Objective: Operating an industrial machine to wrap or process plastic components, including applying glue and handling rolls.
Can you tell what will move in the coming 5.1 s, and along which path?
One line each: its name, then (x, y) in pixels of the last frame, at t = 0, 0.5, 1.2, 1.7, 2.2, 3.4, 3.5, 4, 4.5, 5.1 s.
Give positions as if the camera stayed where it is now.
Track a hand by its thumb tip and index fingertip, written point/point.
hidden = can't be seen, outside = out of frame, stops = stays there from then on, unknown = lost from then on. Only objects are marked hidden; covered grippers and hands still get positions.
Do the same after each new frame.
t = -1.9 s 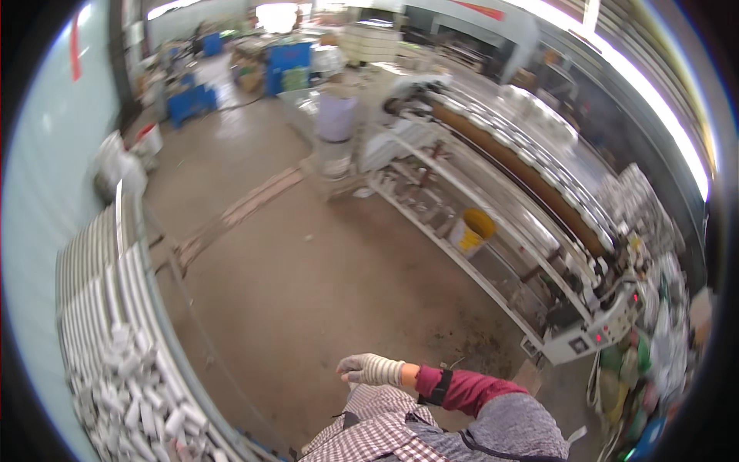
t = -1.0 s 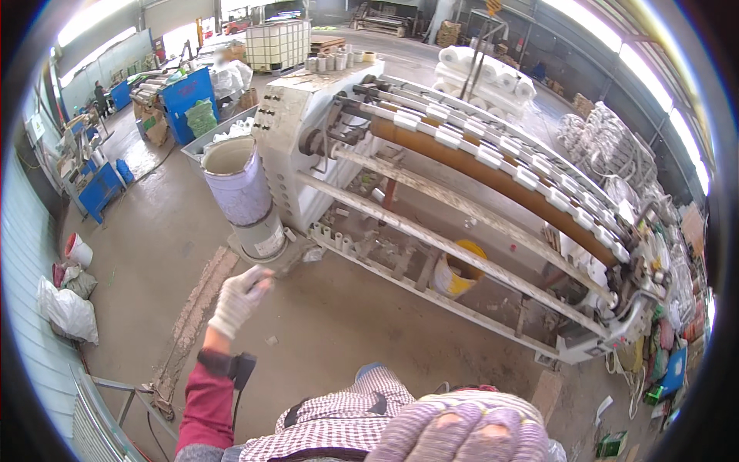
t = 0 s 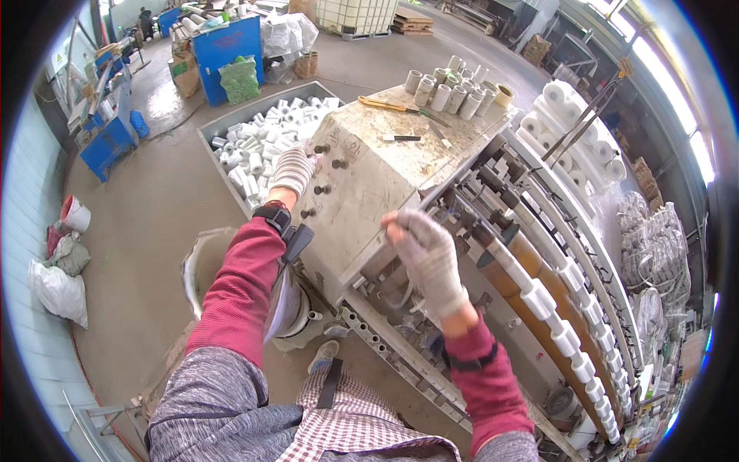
black blade with taped handle: (402, 139) (476, 234) (543, 357) (562, 461) (611, 410) (626, 309) (626, 300) hidden hidden (625, 279)
left hand: (318, 157)/(311, 145) (320, 156)/(317, 146) (484, 343)/(493, 341) (527, 408)/(533, 403) (561, 339)/(564, 334) (555, 302)/(557, 296) (559, 282)/(558, 273) (562, 257)/(558, 253) (575, 260)/(575, 256) (584, 291)/(584, 287)
right hand: (391, 240)/(389, 228) (370, 163)/(386, 150) (511, 354)/(506, 349) outside (596, 428)/(598, 423) (625, 328)/(631, 312) (625, 320)/(629, 303) (598, 299)/(598, 281) (591, 268)/(591, 253) (612, 296)/(612, 283)

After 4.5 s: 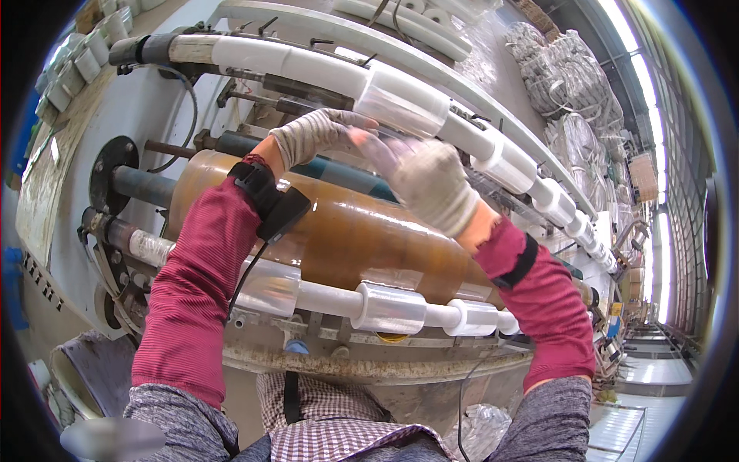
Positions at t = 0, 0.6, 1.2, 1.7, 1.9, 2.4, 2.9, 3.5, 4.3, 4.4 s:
black blade with taped handle: hidden (489, 156) (560, 173) (590, 207) hidden hidden hidden hidden (597, 342) (589, 349)
left hand: (358, 144)/(369, 129) (394, 206)/(402, 188) (520, 213)/(521, 207) (556, 236)/(558, 229) (554, 271)/(555, 255) (596, 313)/(590, 308) (587, 309)/(584, 307) (602, 268)/(598, 270) (536, 391)/(536, 384) (527, 400)/(526, 394)
right hand: (382, 160)/(359, 129) (489, 183)/(478, 159) (545, 185)/(543, 170) (573, 214)/(573, 204) (595, 235)/(595, 226) (596, 262)/(595, 254) (595, 266)/(593, 260) (601, 265)/(602, 261) (587, 336)/(591, 334) (578, 342)/(581, 339)

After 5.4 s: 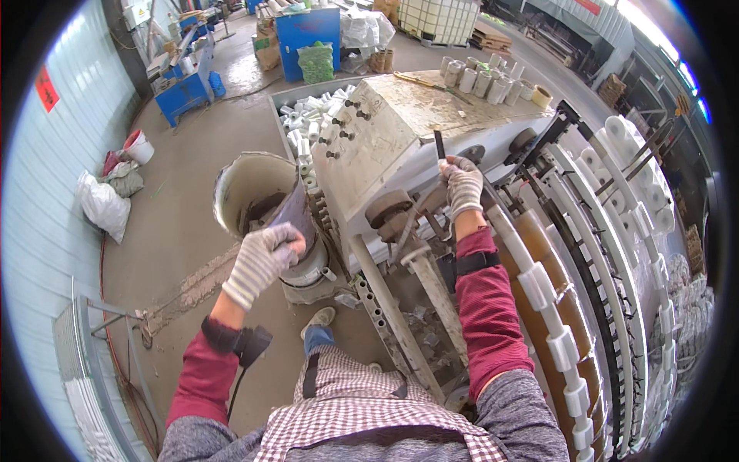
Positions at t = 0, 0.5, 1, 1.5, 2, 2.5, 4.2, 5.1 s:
black blade with taped handle: (440, 148) (427, 98) stops
roll of clear film: (641, 230) (641, 230) (641, 230) (641, 230) (641, 230) hidden (552, 184) (252, 127)
roll of clear film: (658, 279) (658, 279) (658, 279) (658, 279) (658, 279) hidden (610, 269) (308, 125)
short cardboard tube: hidden hidden hidden hidden (576, 168) (409, 69) hidden (422, 78)
short cardboard tube: hidden hidden hidden (620, 157) (601, 210) (530, 143) hidden hidden
short cardboard tube: hidden hidden hidden hidden hidden hidden (604, 220) (343, 85)
left hand: (302, 243)/(302, 245) (334, 130)/(330, 122) (329, 147)/(325, 145) (381, 100)/(387, 75) (569, 186)/(588, 176) (420, 74)/(419, 68) (585, 170)/(584, 178) (242, 115)/(236, 110)
right hand: (441, 160)/(446, 155) (415, 143)/(425, 128) (416, 145)/(427, 132) (507, 164)/(508, 165) (623, 233)/(611, 216) (563, 149)/(550, 144) (644, 295)/(641, 280) (325, 83)/(326, 88)

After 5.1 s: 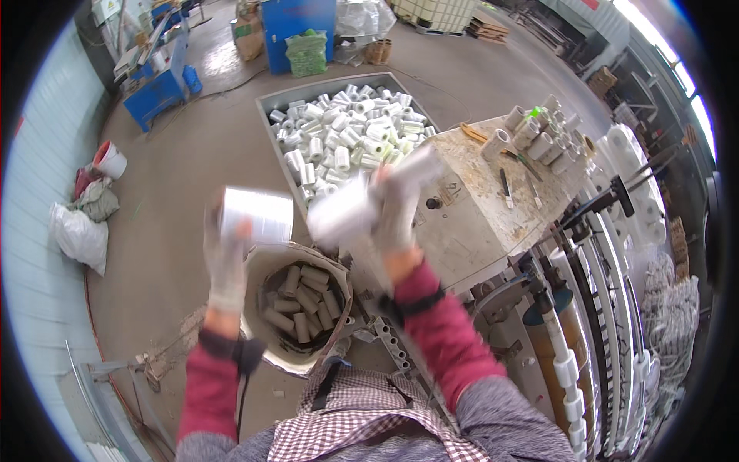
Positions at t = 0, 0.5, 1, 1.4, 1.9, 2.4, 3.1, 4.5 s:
roll of clear film: (646, 362) (646, 362) (646, 362) (646, 362) (646, 362) (624, 280) (526, 214) hidden
roll of clear film: hidden hidden (639, 410) (639, 410) (627, 400) (618, 309) (583, 233) hidden
roll of clear film: hidden hidden (641, 423) (641, 423) (634, 416) (635, 352) stops
roll of clear film: hidden hidden (640, 432) (640, 432) (638, 425) (639, 379) stops
short cardboard tube: (413, 171) (308, 292) hidden hidden hidden hidden hidden hidden
short cardboard tube: hidden hidden hidden (622, 378) (614, 382) (617, 289) (556, 220) hidden
left hand: (244, 214)/(225, 188) (469, 138)/(465, 122) (594, 236)/(583, 227) (578, 192)/(566, 189) (582, 202)/(570, 199) (618, 264)/(612, 255) (517, 201)/(505, 187) (450, 207)/(442, 182)
right hand: (383, 165)/(382, 169) (317, 290)/(323, 282) (617, 451)/(615, 444) (634, 435)/(629, 432) (637, 422)/(635, 419) (634, 374)/(629, 357) (610, 254)/(601, 235) (620, 394)/(609, 380)

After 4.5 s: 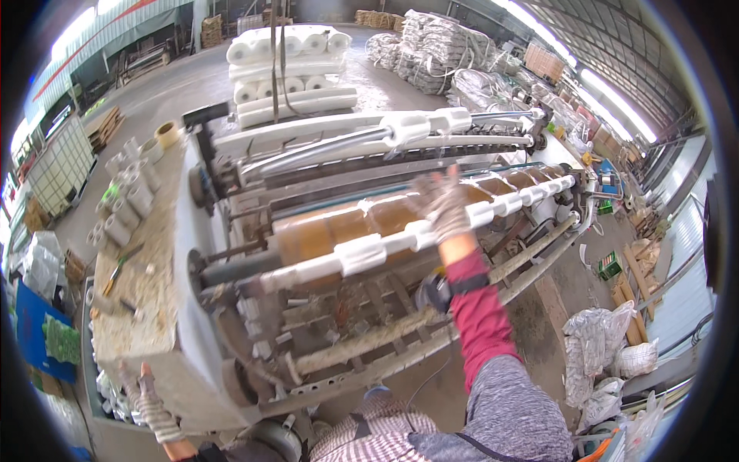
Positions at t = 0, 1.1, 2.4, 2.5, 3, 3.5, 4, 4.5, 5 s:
roll of clear film: (405, 127) (125, 449) hidden hidden hidden hidden hidden hidden hidden
roll of clear film: (453, 120) (145, 348) hidden hidden hidden hidden hidden hidden hidden
roll of clear film: hidden hidden hidden hidden (578, 129) (578, 129) (544, 113) (526, 113) (445, 109)
short cardboard tube: (435, 122) (143, 379) hidden hidden hidden hidden hidden hidden hidden
short cardboard tube: hidden hidden hidden hidden hidden hidden hidden (502, 116) (407, 114)
left hand: (142, 367)/(128, 356) outside/(107, 441) (103, 420)/(101, 397) (175, 425)/(176, 399) (670, 199)/(657, 148) (606, 130)/(598, 118) (559, 108)/(547, 104) (522, 171)/(501, 173) (412, 194)/(390, 198)
right hand: (456, 167)/(430, 174) (144, 340)/(141, 335) (208, 413)/(205, 401) (337, 375)/(326, 366) (581, 241)/(573, 236) (590, 151)/(585, 152) (547, 112)/(538, 114) (519, 109)/(509, 109) (459, 107)/(443, 108)

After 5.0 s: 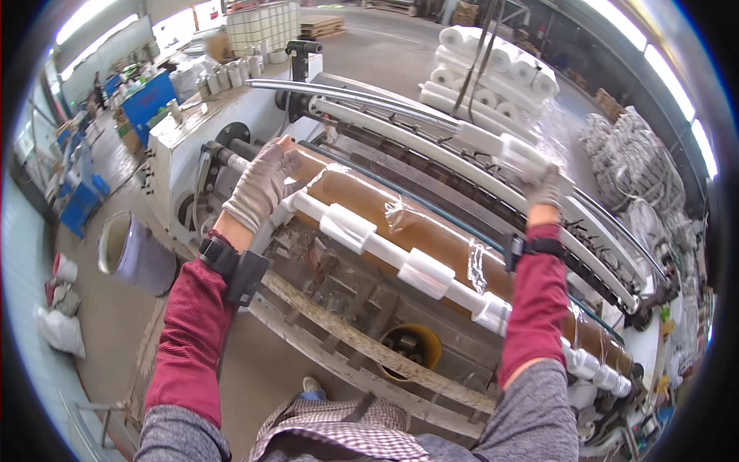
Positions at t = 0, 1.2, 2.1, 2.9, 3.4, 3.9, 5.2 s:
roll of clear film: (522, 156) (146, 215) hidden hidden hidden hidden hidden
short cardboard tube: (479, 139) (136, 178) hidden hidden hidden hidden hidden
left hand: (273, 140)/(285, 145) (106, 197)/(111, 196) (64, 187)/(71, 181) (81, 413)/(88, 412) (82, 418)/(88, 417) (67, 408)/(72, 408) unknown
right hand: (547, 168)/(533, 162) (126, 180)/(136, 178) (108, 224)/(118, 225) (51, 358)/(54, 359) (68, 397)/(66, 399) (77, 421)/(78, 419) unknown

